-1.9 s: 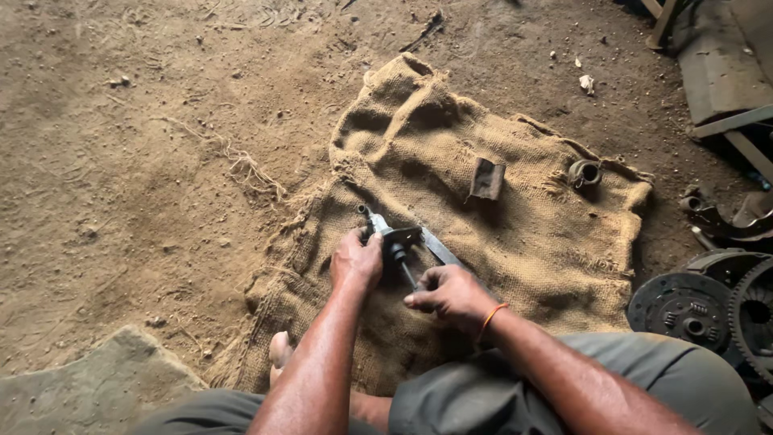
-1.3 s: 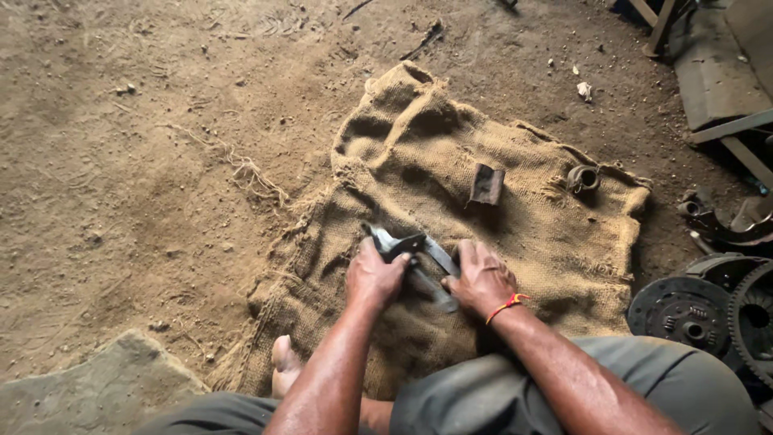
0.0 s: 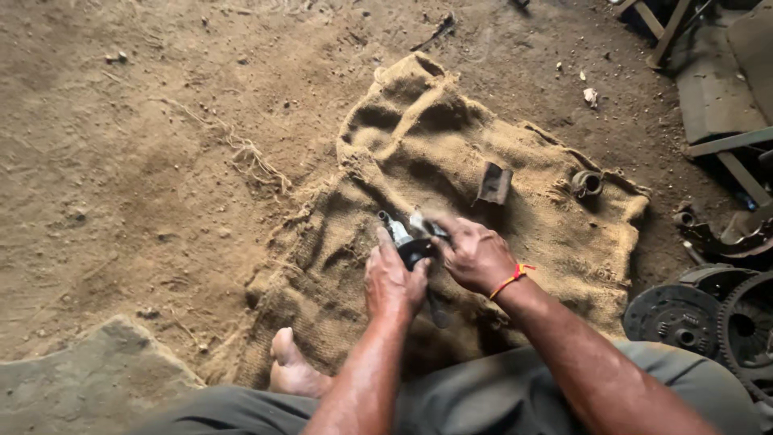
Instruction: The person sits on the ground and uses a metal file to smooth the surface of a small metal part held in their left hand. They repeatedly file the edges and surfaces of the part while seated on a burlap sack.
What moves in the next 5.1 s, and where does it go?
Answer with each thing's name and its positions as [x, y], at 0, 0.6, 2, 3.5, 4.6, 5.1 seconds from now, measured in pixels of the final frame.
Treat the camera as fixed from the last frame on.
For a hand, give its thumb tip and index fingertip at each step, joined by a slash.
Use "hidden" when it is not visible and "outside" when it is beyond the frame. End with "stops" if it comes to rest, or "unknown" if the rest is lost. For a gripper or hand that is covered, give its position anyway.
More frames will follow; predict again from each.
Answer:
small metal cylinder part with black flange: [411, 250] [405, 245] [400, 248] [406, 248] [397, 257] [394, 254]
long flat metal file blade: [489, 266] [498, 266] [492, 272] [501, 219] [551, 261] [521, 263]
left hand: [427, 264]/[373, 227] [417, 259]/[370, 227] [412, 262]/[369, 230] [421, 263]/[376, 230] [415, 270]/[372, 241] [389, 266]/[362, 229]
right hand: [433, 237]/[422, 212] [418, 238]/[411, 225] [407, 237]/[405, 225] [419, 219]/[406, 213] [472, 252]/[458, 224] [455, 243]/[452, 224]

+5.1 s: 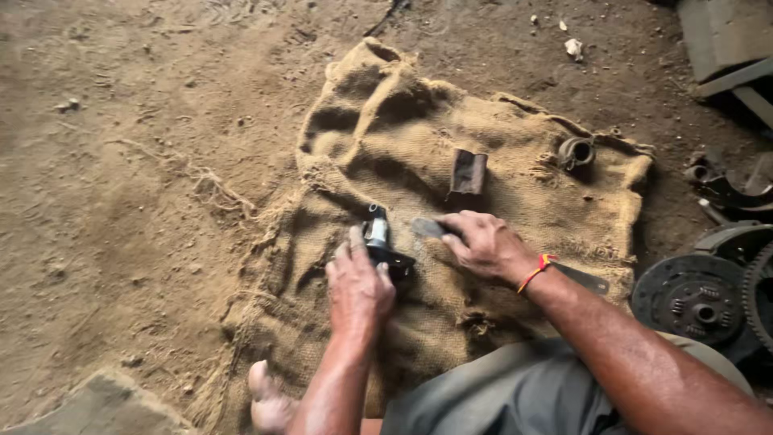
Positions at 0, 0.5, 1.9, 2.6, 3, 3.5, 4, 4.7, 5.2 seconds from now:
small metal cylinder part with black flange: [382, 254] [402, 257] [403, 267] [396, 252] [401, 257] [400, 254] [399, 249] [409, 253] [407, 251]
long flat metal file blade: [513, 257] [510, 254] [506, 269] [509, 264] [499, 266] [492, 257] [506, 263] [506, 262] [497, 262]
left hand: [377, 266]/[347, 230] [384, 257]/[375, 231] [383, 242]/[373, 251] [403, 240]/[381, 257] [424, 288]/[371, 221] [417, 265]/[374, 233] [413, 263]/[377, 250] [392, 257]/[385, 244] [389, 256]/[383, 247]
right hand: [443, 240]/[439, 219] [455, 239]/[448, 216] [441, 242]/[445, 231] [448, 237]/[451, 225] [441, 242]/[446, 231] [443, 236]/[445, 216] [418, 250]/[416, 230] [427, 246]/[438, 244] [429, 241]/[439, 238]

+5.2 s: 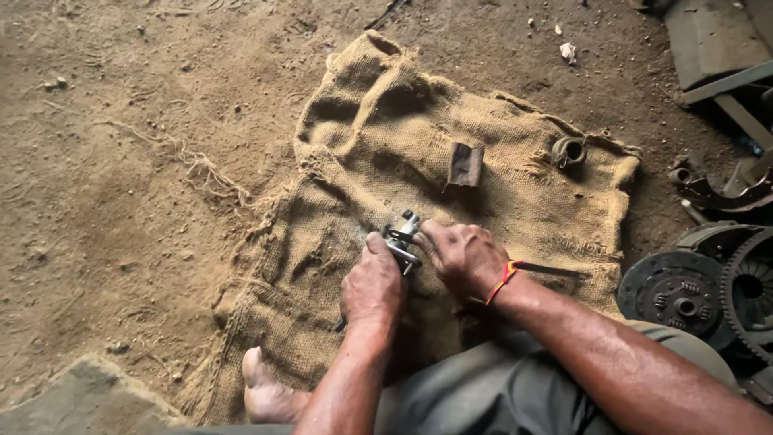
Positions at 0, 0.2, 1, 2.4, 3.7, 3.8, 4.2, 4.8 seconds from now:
long flat metal file blade: [489, 259] [512, 252] [494, 256] [507, 260] [488, 255] [489, 258] [497, 261] [518, 249]
left hand: [380, 254]/[373, 244] [383, 255]/[376, 248] [389, 252]/[382, 239] [382, 255]/[375, 253] [416, 258]/[372, 250] [415, 262]/[372, 254] [406, 261]/[370, 246] [412, 262]/[374, 257]
right hand: [421, 238]/[431, 234] [433, 218]/[445, 218] [424, 236]/[431, 232] [435, 232]/[438, 223] [435, 243]/[404, 215] [432, 246]/[399, 221] [431, 245]/[401, 213] [428, 228]/[419, 204]

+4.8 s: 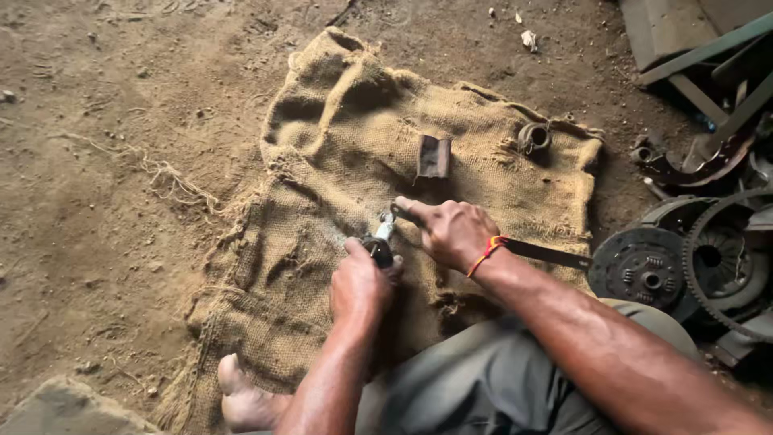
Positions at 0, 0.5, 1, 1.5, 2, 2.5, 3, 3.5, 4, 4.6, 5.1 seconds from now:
long flat metal file blade: [498, 242] [472, 241] [498, 242] [469, 247] [464, 253] [460, 251] [478, 241] [479, 233] [487, 232] [501, 241] [501, 238]
left hand: [395, 261]/[357, 258] [399, 254]/[357, 247] [402, 262]/[356, 254] [398, 263]/[357, 252] [396, 265]/[352, 249] [400, 259]/[388, 250] [397, 251]/[388, 255] [387, 250]/[370, 252] [400, 252]/[388, 253] [407, 265]/[377, 253] [407, 265]/[380, 255]
right hand: [408, 226]/[397, 203] [409, 233]/[383, 212] [417, 223]/[394, 201] [412, 242]/[382, 214] [400, 246]/[377, 219] [405, 244]/[370, 214] [426, 223]/[393, 193] [425, 215]/[408, 179] [429, 204]/[404, 172] [430, 204]/[419, 180] [428, 205]/[408, 181]

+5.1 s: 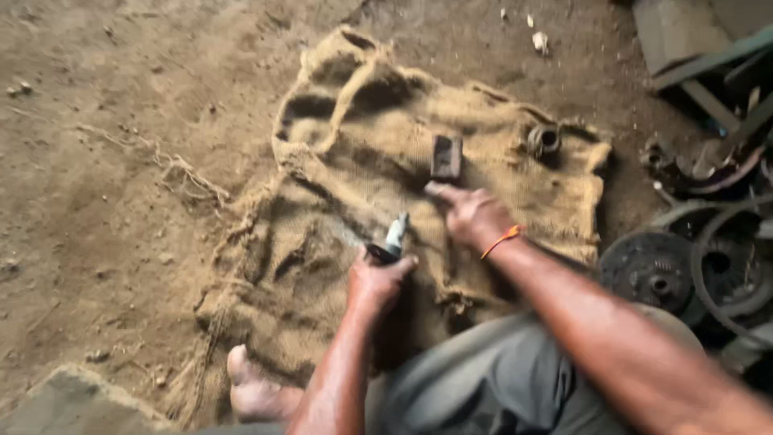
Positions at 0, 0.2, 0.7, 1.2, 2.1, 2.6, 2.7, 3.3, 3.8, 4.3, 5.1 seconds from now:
long flat metal file blade: [507, 237] [478, 246] [481, 242] [484, 243] [466, 241] [494, 235] [464, 240] [462, 244] [460, 239] [467, 234] [500, 238]
left hand: [413, 261]/[385, 251] [415, 258]/[384, 246] [417, 256]/[377, 245] [413, 259]/[378, 250] [402, 238]/[398, 266] [407, 256]/[385, 279] [402, 254]/[385, 291] [372, 235]/[388, 269] [374, 230]/[381, 264] [379, 230]/[384, 272] [379, 243]/[370, 279]
right hand: [436, 203]/[417, 178] [419, 235]/[390, 209] [419, 231]/[394, 206] [419, 230]/[400, 208] [407, 238]/[383, 206] [422, 214]/[406, 187] [415, 240]/[391, 213] [409, 239]/[382, 212] [416, 233]/[382, 202] [419, 224]/[385, 194] [433, 201]/[423, 176]

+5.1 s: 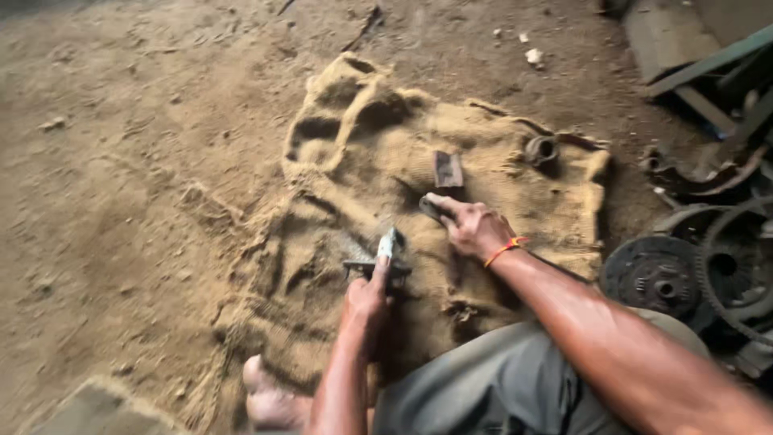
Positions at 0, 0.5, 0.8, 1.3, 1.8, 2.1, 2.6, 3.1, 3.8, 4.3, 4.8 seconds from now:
long flat metal file blade: [501, 248] [496, 251] [464, 255] [468, 253] [465, 248] [463, 259] [461, 259] [464, 253] [476, 252] [464, 253] [488, 250]
left hand: [384, 255]/[377, 290] [372, 256]/[392, 287] [364, 251]/[384, 281] [370, 250]/[389, 285] [364, 248]/[387, 279] [364, 247]/[386, 280] [364, 246]/[384, 281] [364, 251]/[387, 284] [385, 253]/[388, 286] [405, 260]/[386, 297] [409, 272]/[393, 290]
right hand: [435, 213]/[424, 189] [434, 234]/[404, 204] [424, 247]/[390, 229] [422, 239]/[385, 213] [419, 240]/[388, 210] [416, 250]/[382, 220] [415, 254]/[387, 229] [402, 240]/[388, 220] [418, 239]/[404, 221] [412, 236]/[381, 210] [420, 234]/[395, 209]

